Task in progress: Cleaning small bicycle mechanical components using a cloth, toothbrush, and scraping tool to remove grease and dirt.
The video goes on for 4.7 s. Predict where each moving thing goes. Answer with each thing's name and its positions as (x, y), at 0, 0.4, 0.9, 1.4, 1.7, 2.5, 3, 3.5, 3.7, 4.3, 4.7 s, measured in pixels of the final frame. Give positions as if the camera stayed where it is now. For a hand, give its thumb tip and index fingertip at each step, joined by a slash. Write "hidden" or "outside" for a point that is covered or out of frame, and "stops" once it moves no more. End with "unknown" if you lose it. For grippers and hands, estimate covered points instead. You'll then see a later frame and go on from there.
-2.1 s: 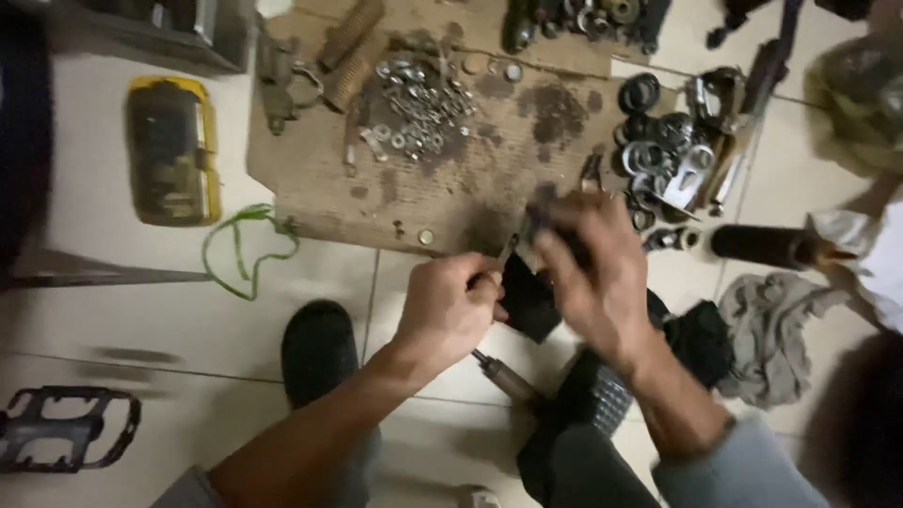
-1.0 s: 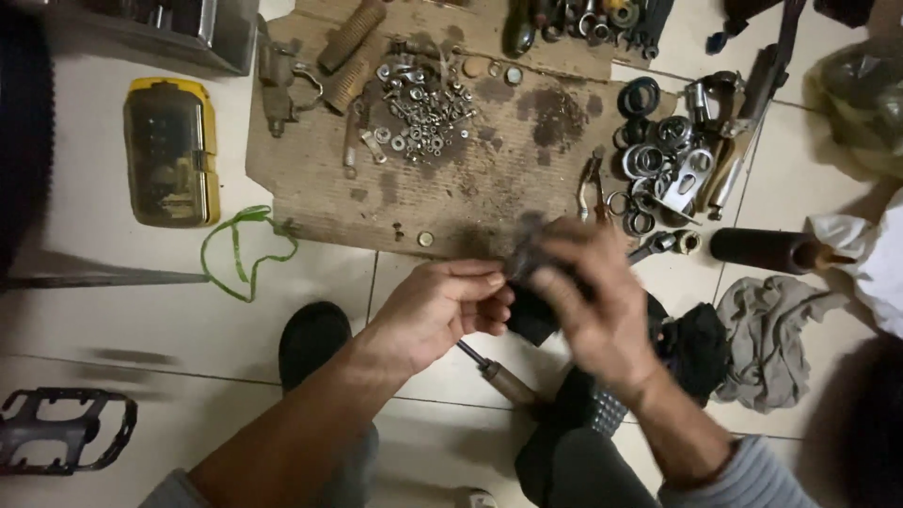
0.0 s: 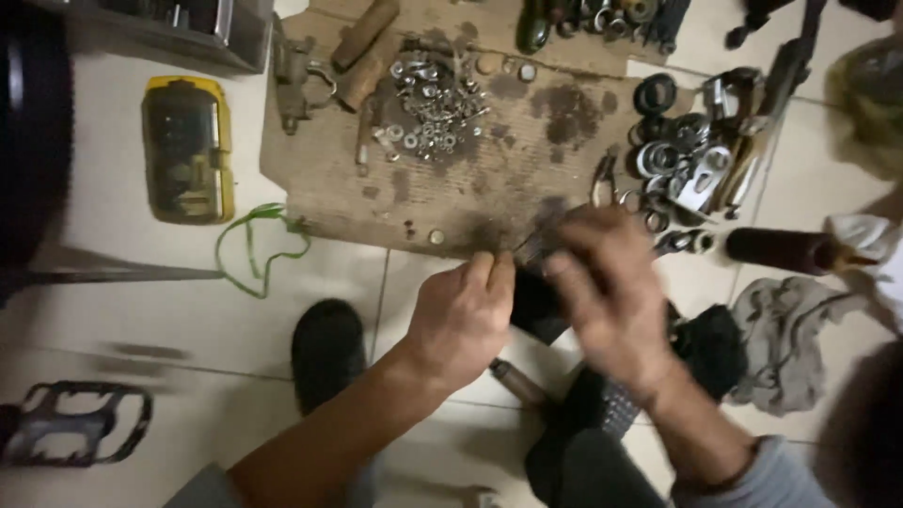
thin flat metal strip: (521, 247) (520, 266) (521, 265) (522, 273) (516, 267) (520, 262) (509, 273) (565, 384) (528, 394) (487, 284) (487, 269)
steel wool scourer: (547, 231) (550, 236) (592, 257) (588, 272) (582, 256) (589, 237) (594, 274) (662, 271) (681, 282) (623, 318) (678, 428)
small black cloth: (538, 306) (538, 306) (538, 306) (538, 306) (538, 306) (538, 306) (538, 306) (545, 339) (529, 357) (513, 343) (499, 344)
left hand: (495, 290)/(511, 250) (514, 286)/(512, 289) (501, 281)/(512, 268) (510, 283)/(516, 267) (510, 283)/(516, 267) (503, 288)/(508, 279) (513, 278)/(511, 266) (547, 385)/(554, 384) (504, 395)/(511, 391) (478, 304)/(476, 296) (481, 288)/(484, 280)
right hand: (550, 254)/(556, 232) (539, 263)/(542, 240) (582, 232)/(569, 217) (562, 263)/(562, 234) (542, 271)/(563, 225) (554, 241)/(563, 225) (604, 238)/(593, 217) (675, 236)/(651, 226) (679, 253)/(672, 219) (578, 349)/(595, 306) (525, 370)/(521, 349)

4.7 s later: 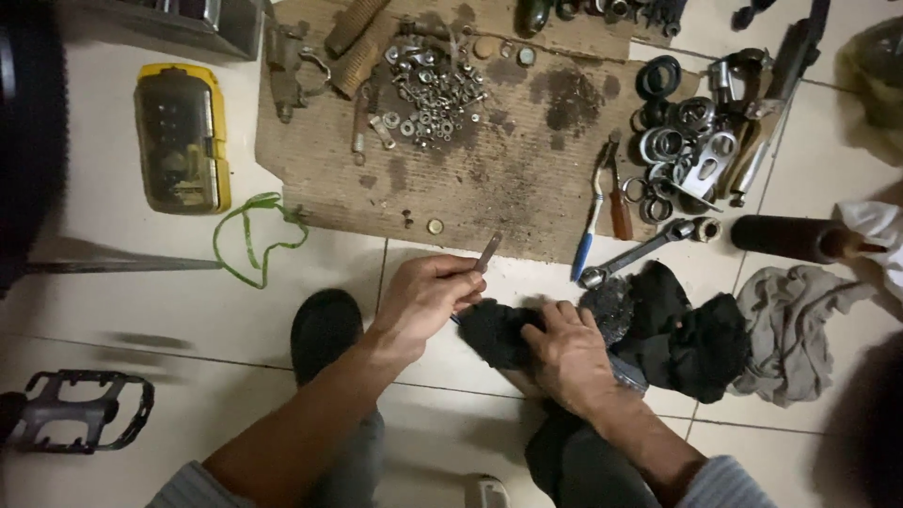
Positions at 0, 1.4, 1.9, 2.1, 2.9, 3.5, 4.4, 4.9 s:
thin flat metal strip: (485, 257) hidden hidden (585, 250) (557, 251) (577, 227) hidden hidden
small black cloth: (499, 333) (616, 266) (604, 264) (674, 210) (616, 242) (637, 235) (590, 298) (606, 281)
left hand: (480, 276)/(483, 268) (575, 298)/(599, 297) (579, 289)/(594, 291) (565, 293)/(568, 280) (564, 267)/(572, 260) (565, 263)/(567, 252) (560, 234)/(566, 215) (545, 248)/(544, 226)
right hand: (527, 359)/(523, 338) (591, 256)/(609, 225) (621, 218)/(605, 224) (702, 159)/(674, 188) (625, 223)/(609, 230) (663, 213)/(626, 194) (552, 283)/(548, 282) (580, 284)/(567, 278)

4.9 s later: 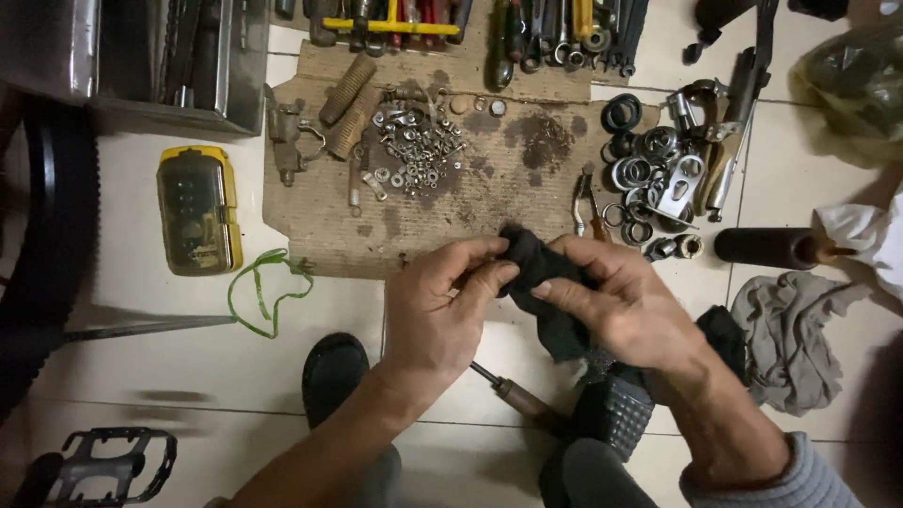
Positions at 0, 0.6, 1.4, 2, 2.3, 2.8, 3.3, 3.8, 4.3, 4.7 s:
thin flat metal strip: hidden (538, 259) (532, 273) (528, 284) (523, 277) (530, 270) (531, 261) hidden hidden hidden
small black cloth: (545, 286) (595, 229) (550, 257) (562, 254) (559, 254) (589, 242) (567, 244) (539, 273) (536, 295) (558, 262)
left hand: (505, 267)/(502, 248) (521, 286)/(526, 277) (516, 289)/(530, 287) (516, 289)/(528, 284) (520, 290)/(528, 281) (515, 291)/(520, 277) (515, 287)/(525, 274) (504, 278)/(513, 279) (505, 271)/(505, 253) (507, 286)/(508, 281)
right hand: (540, 297)/(530, 293) (603, 213)/(600, 198) (535, 270)/(547, 247) (558, 248)/(565, 230) (564, 237)/(565, 220) (618, 203)/(599, 210) (589, 204)/(569, 216) (520, 261)/(519, 252) (523, 317)/(510, 304) (542, 253)/(549, 258)

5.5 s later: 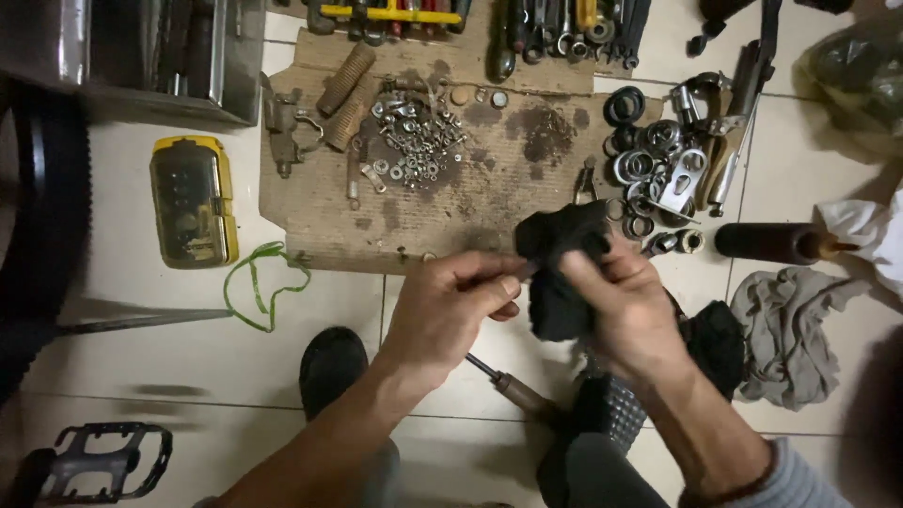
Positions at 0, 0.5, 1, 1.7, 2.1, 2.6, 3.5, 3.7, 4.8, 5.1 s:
thin flat metal strip: (522, 271) (520, 268) (507, 266) (522, 297) (530, 315) (497, 278) (475, 237) (468, 236) (475, 237) (478, 236)
small black cloth: (562, 267) (564, 281) (545, 297) (543, 271) (570, 315) (529, 323) stops
dark oil bottle with nozzle: (777, 243) (777, 243) (777, 243) (777, 243) (777, 243) (777, 243) (703, 255) (618, 265) (537, 277) (525, 282)
left hand: (515, 284)/(516, 263) (496, 274)/(508, 257) (489, 251)/(505, 263) (517, 294)/(520, 317) (510, 335)/(528, 329) (487, 305)/(493, 287) (469, 266)/(470, 248) (460, 262)/(465, 248) (466, 267)/(470, 255) (466, 267)/(471, 255)
right hand: (565, 251)/(567, 251) (550, 266)/(571, 283) (537, 286)/(541, 283) (537, 284)/(545, 262) (571, 307)/(558, 287) (748, 282)/(786, 280) (665, 296)/(742, 210) (618, 314)/(629, 223) (558, 307)/(556, 238) (550, 306)/(542, 249)

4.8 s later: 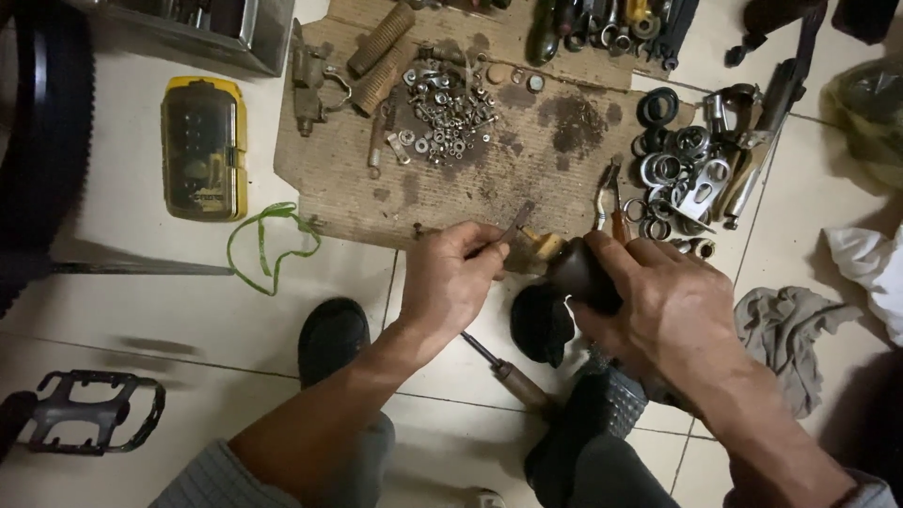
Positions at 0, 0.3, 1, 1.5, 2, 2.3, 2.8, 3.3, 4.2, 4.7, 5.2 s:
thin flat metal strip: (514, 224) (517, 224) (506, 229) (502, 230) (499, 223) (497, 212) (505, 203) (514, 208) (513, 216) (520, 215) (551, 232)
dark oil bottle with nozzle: (580, 272) (577, 277) (777, 234) (819, 255) stops
blue and white toothbrush: (600, 214) (600, 214) (600, 214) (600, 214) (598, 213) (610, 244) (571, 259) (573, 237) (573, 238) (592, 234) (616, 213)
left hand: (502, 254)/(505, 243) (501, 254)/(506, 243) (499, 251)/(487, 239) (496, 251)/(489, 242) (495, 250)/(490, 237) (491, 239)/(485, 223) (495, 227)/(492, 217) (505, 234)/(500, 226) (501, 241)/(500, 231) (504, 240)/(500, 229) (520, 255)/(519, 241)
right hand: (587, 303)/(594, 234) (583, 302)/(585, 245) (732, 252)/(793, 228) (784, 264)/(857, 259) (586, 233)/(608, 229) (619, 225)/(625, 219) (571, 286)/(570, 259) (576, 248)/(570, 235) (576, 248)/(568, 240) (585, 257)/(583, 240) (578, 219)/(580, 234)

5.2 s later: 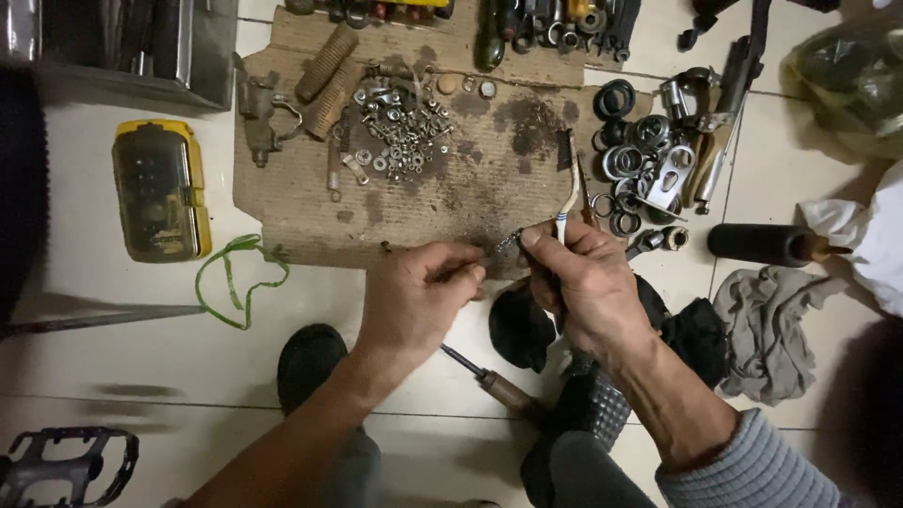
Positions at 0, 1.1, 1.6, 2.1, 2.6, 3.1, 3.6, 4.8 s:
thin flat metal strip: (505, 246) (470, 247) (475, 235) (471, 232) (476, 239) (500, 258) (507, 274) (473, 246)
blue and white toothbrush: (562, 223) (513, 273) (530, 266) (525, 254) (532, 270) (532, 258) (541, 268) (533, 258)
left hand: (477, 271)/(477, 257) (462, 256)/(468, 261) (456, 257)/(461, 263) (443, 258)/(441, 253) (454, 265)/(457, 269) (485, 282)/(488, 291) (489, 263)/(490, 240) (454, 262)/(456, 266)
right hand: (530, 231)/(535, 245) (521, 280)/(516, 301) (534, 275)/(527, 295) (527, 268)/(517, 294) (533, 280)/(522, 302) (509, 269)/(502, 262) (523, 283)/(520, 289) (533, 272)/(526, 293)

